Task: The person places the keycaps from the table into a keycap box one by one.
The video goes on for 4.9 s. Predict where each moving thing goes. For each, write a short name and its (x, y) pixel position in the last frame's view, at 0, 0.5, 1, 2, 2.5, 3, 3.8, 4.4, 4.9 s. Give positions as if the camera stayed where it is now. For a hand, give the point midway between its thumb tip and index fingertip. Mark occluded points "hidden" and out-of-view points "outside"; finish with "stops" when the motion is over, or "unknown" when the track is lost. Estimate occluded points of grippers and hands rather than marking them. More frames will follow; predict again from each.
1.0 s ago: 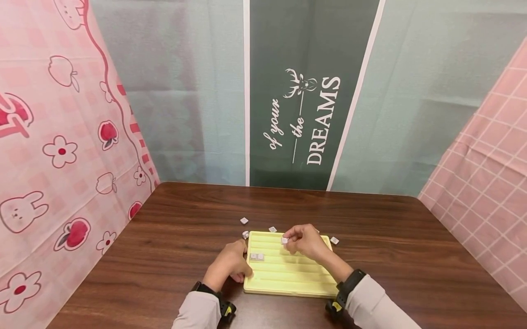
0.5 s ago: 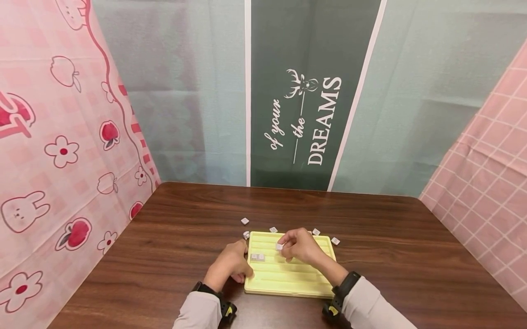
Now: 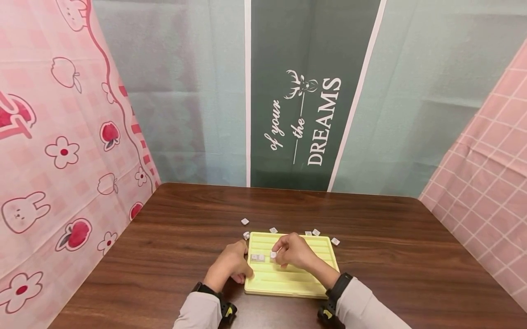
right hand: (281, 260) (278, 263) (275, 264) (274, 261) (282, 256) (291, 253) (317, 244) (335, 239) (337, 240)

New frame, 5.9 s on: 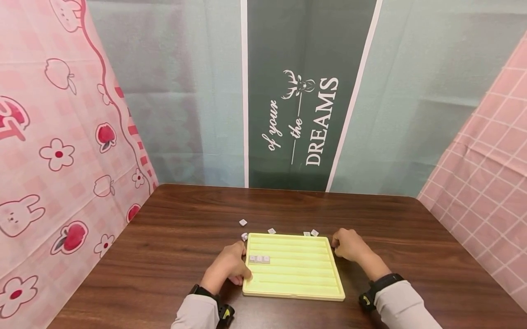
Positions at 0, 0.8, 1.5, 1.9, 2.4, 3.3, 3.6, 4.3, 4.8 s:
small white keycap: (336, 242) (336, 243) (336, 245) (332, 247) (331, 241) (329, 239) (329, 238) (321, 242) (311, 247)
right hand: (342, 252) (343, 247) (340, 248) (337, 249) (335, 245) (335, 242) (335, 242) (327, 246) (318, 251)

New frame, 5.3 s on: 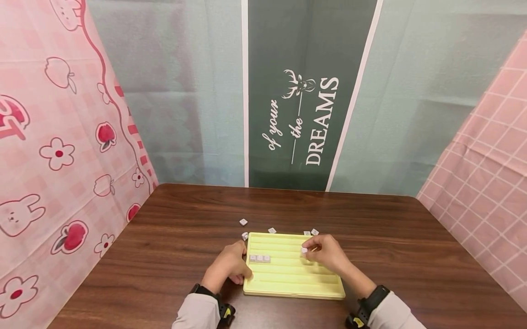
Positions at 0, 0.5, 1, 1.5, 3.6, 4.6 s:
small white keycap: (304, 250) (295, 254) (289, 259) (284, 258) (274, 259) (274, 260)
right hand: (310, 255) (302, 259) (297, 264) (292, 263) (283, 260) (296, 251)

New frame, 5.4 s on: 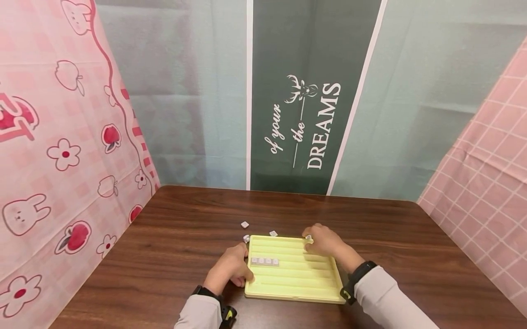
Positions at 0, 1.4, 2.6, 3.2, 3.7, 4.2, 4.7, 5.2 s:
right hand: (310, 245) (315, 245) (316, 238) (318, 234) (318, 232) (315, 231) (313, 235) (310, 238)

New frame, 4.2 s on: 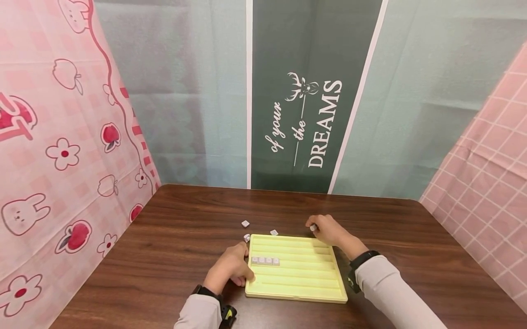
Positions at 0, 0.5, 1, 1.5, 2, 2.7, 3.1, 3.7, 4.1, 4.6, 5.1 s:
small white keycap: (313, 228) (309, 232) (305, 234) (303, 236) (302, 237) (296, 245) (292, 250) (288, 258) (285, 260) stops
right hand: (316, 231) (314, 234) (311, 237) (309, 240) (308, 241) (303, 250) (298, 257) (295, 264) (293, 267) stops

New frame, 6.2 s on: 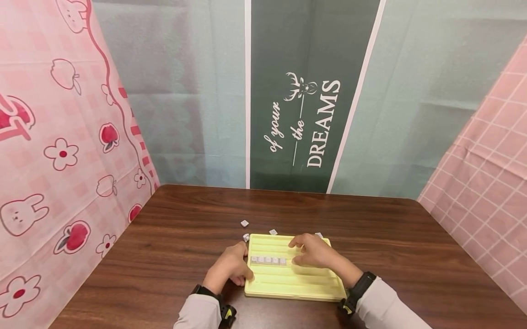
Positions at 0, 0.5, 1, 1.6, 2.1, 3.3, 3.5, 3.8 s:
right hand: (297, 257) (302, 257) (306, 248) (316, 240) (318, 244) (323, 229) stops

